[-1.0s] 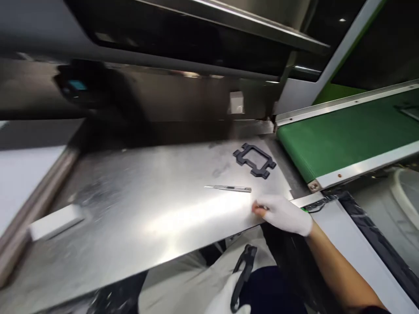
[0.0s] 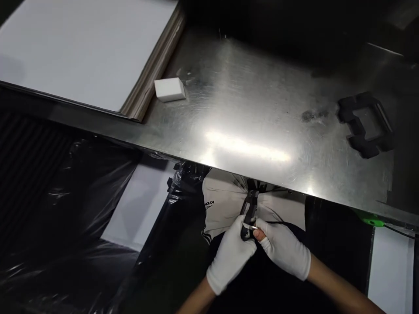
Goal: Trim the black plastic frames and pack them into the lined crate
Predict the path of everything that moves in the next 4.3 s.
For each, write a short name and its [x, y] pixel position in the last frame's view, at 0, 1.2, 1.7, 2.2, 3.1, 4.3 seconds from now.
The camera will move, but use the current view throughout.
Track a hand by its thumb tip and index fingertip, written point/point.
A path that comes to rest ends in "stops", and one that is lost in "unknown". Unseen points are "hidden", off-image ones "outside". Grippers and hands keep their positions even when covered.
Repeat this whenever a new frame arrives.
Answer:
trimming knife: [254, 229] [260, 230] [265, 206] [260, 227] [256, 235] [283, 227]
black plastic frame: [249, 214] [250, 213] [232, 214] [216, 211] [229, 220] hidden
left hand: [254, 239]/[257, 227] [255, 236]/[259, 227] [221, 220]/[215, 231] [240, 223]/[235, 224] [249, 234]/[243, 232] unknown
right hand: [253, 230]/[254, 237] [258, 231]/[262, 243] [254, 206]/[254, 206] [257, 236]/[252, 229] [256, 236]/[263, 243] [288, 230]/[280, 237]

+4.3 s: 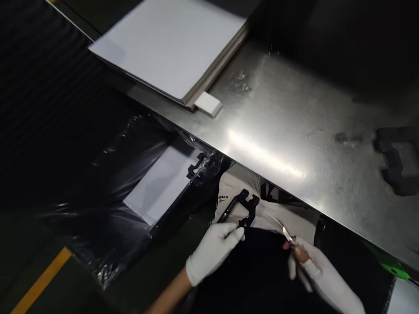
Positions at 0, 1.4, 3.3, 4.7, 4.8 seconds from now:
trimming knife: [291, 240] [296, 160] [320, 149] stops
black plastic frame: hidden [279, 148] hidden [178, 152] [178, 152]
white sponge block: [208, 104] [208, 104] [208, 104] [242, 54] [240, 52]
right hand: [296, 245]/[284, 250] [301, 161]/[296, 164] [316, 192]/[316, 188] [311, 182]/[301, 181] [336, 182]/[327, 176]

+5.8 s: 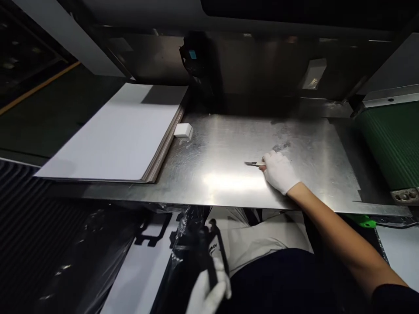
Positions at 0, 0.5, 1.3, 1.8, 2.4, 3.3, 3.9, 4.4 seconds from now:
trimming knife: [258, 164] [252, 257] [255, 263] [258, 259] [271, 266] [272, 275] [273, 273] [313, 241]
black plastic frame: [215, 253] [251, 243] [252, 241] [251, 241] [251, 250] [246, 256] [247, 258] [215, 239]
left hand: [223, 272]/[221, 271] [264, 272]/[260, 270] [263, 271]/[262, 272] [264, 266]/[262, 269] [267, 273]/[262, 272] [267, 271]/[258, 279] [269, 272]/[259, 284] [209, 246]/[222, 282]
right hand: [262, 166]/[265, 163] [256, 255]/[270, 272] [256, 264]/[260, 275] [256, 260]/[260, 275] [273, 266]/[284, 288] [272, 273]/[283, 291] [273, 269]/[282, 290] [310, 235]/[310, 250]

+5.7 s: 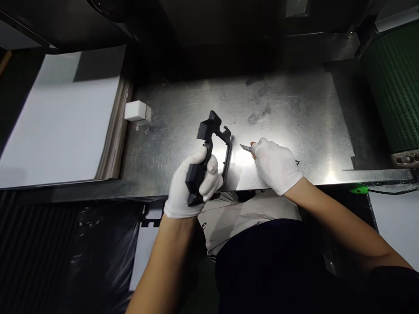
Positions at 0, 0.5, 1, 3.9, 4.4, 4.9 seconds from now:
black plastic frame: [209, 157] [189, 178] [187, 179] [411, 202] stops
black plastic frame: hidden hidden hidden outside outside [410, 89]
left hand: [205, 149]/[209, 175] [155, 174]/[166, 204] [146, 185]/[167, 208] unknown
right hand: [256, 152]/[257, 155] [225, 156]/[203, 161] [222, 165]/[212, 162] outside outside outside

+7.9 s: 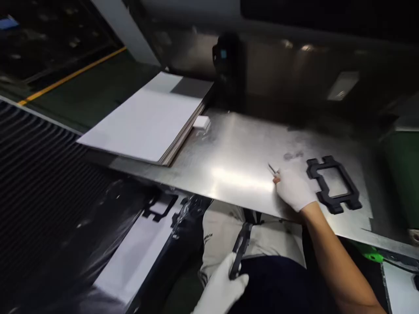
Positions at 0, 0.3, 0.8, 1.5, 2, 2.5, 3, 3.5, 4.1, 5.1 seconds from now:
trimming knife: [275, 173] [264, 203] [240, 267] [240, 264] [240, 262] [244, 262] [240, 261] [263, 251] [248, 255] [258, 239]
left hand: [245, 279]/[239, 275] [245, 284]/[246, 271] [245, 273]/[247, 269] [243, 270]/[243, 272] [245, 267]/[244, 270] [246, 268]/[245, 270] [245, 266]/[243, 270] [242, 264]/[246, 258] [239, 266]/[247, 255] [228, 260]/[236, 255]
right hand: [279, 179]/[279, 180] [259, 249]/[267, 268] [243, 269]/[247, 285] [244, 266]/[246, 280] [244, 265]/[245, 278] [244, 265]/[248, 284] [244, 266]/[245, 278] [257, 253]/[267, 267] [249, 255]/[242, 250] [253, 242]/[248, 236]

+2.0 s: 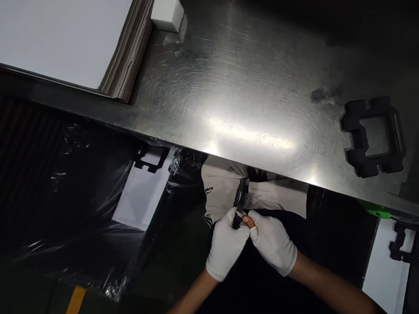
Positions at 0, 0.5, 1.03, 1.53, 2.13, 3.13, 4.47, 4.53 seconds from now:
trimming knife: [242, 215] [246, 217] [241, 214] [271, 212] [251, 209] [264, 197] [251, 225] [250, 225]
black plastic frame: [240, 202] [241, 203] [240, 202] [240, 204] [245, 199] [237, 204] [229, 209] [229, 209]
left hand: [246, 221]/[245, 222] [248, 221]/[247, 223] [247, 221]/[244, 222] [244, 219]/[247, 212] [241, 221]/[249, 210] [228, 218]/[237, 211] [249, 225]/[239, 226] [249, 225]/[239, 226]
right hand: [245, 216]/[245, 225] [245, 219]/[249, 232] [245, 217]/[246, 225] [262, 213]/[271, 223] [250, 208]/[242, 203] [255, 199]/[251, 193] [254, 229]/[262, 235] [254, 229]/[261, 234]

